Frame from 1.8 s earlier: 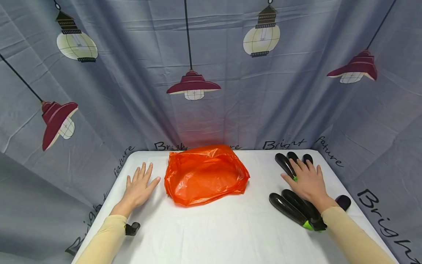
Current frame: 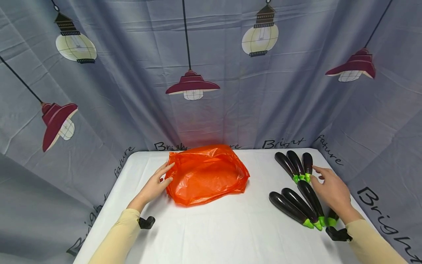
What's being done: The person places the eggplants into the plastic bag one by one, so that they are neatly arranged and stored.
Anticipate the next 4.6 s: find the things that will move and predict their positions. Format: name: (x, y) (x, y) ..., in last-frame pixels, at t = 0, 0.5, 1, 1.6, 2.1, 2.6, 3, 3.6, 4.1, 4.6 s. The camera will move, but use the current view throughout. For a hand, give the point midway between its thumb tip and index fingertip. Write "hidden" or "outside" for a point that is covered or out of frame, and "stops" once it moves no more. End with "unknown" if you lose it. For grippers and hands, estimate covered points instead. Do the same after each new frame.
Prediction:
dark purple eggplant with green stem: (335, 212) (335, 212) (335, 212) (335, 212) (335, 212) (335, 212) (335, 209) (334, 209) (329, 206) (328, 206)
right hand: (318, 173) (334, 177) (351, 184) (361, 199) (357, 206) (353, 207) (351, 207) (350, 207) (343, 202) (340, 201)

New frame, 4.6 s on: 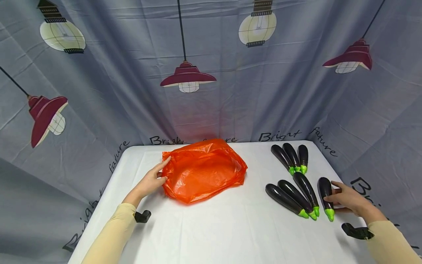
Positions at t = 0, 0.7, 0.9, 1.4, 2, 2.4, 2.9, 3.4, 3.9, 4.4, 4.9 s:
dark purple eggplant with green stem: (326, 197) (326, 196) (326, 196) (323, 181) (287, 169) (261, 165) (241, 169) (221, 174) (210, 176) (201, 172) (188, 172)
right hand: (334, 191) (333, 191) (333, 192) (331, 176) (296, 163) (269, 160) (248, 163) (226, 168) (215, 170) (207, 167) (194, 167)

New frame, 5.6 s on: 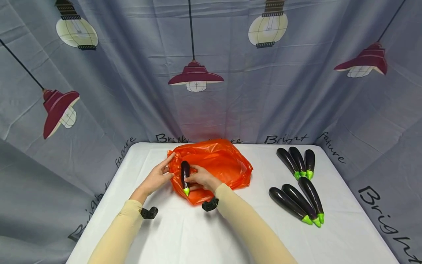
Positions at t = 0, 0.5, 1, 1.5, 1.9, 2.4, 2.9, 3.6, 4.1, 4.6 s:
right hand: (190, 173) (187, 174) (189, 175) (197, 175) (208, 176) (225, 173) (245, 168) (279, 164) (296, 167) (307, 173)

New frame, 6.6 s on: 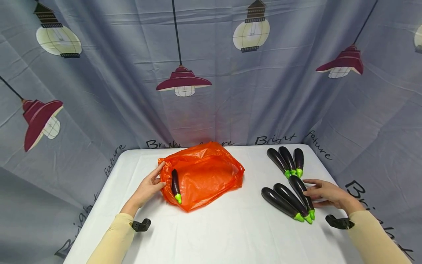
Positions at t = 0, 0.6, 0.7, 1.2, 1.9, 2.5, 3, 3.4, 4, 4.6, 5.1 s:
dark purple eggplant with green stem: (303, 196) (303, 196) (303, 196) (303, 195) (303, 195) (304, 194) (308, 186) (303, 176) (283, 170) (255, 171) (232, 176)
right hand: (310, 188) (310, 188) (310, 188) (310, 189) (309, 189) (311, 188) (315, 180) (310, 171) (290, 165) (262, 165) (238, 170)

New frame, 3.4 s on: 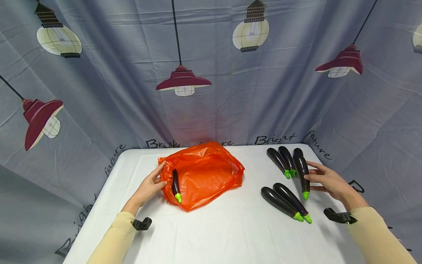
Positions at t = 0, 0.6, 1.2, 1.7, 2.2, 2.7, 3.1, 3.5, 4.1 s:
dark purple eggplant with green stem: (303, 175) (282, 169) (255, 171) (232, 175) (215, 180) (204, 182) (194, 180) (188, 178) (184, 178)
right hand: (310, 170) (290, 164) (262, 165) (237, 169) (219, 174) (208, 176) (198, 175) (192, 173) (189, 173)

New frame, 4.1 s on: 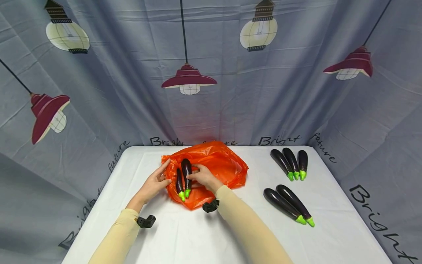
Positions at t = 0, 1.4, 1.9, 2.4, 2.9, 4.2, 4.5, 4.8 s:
right hand: (192, 171) (189, 176) (193, 174) (199, 174) (207, 174) (251, 173) (261, 175) (270, 177)

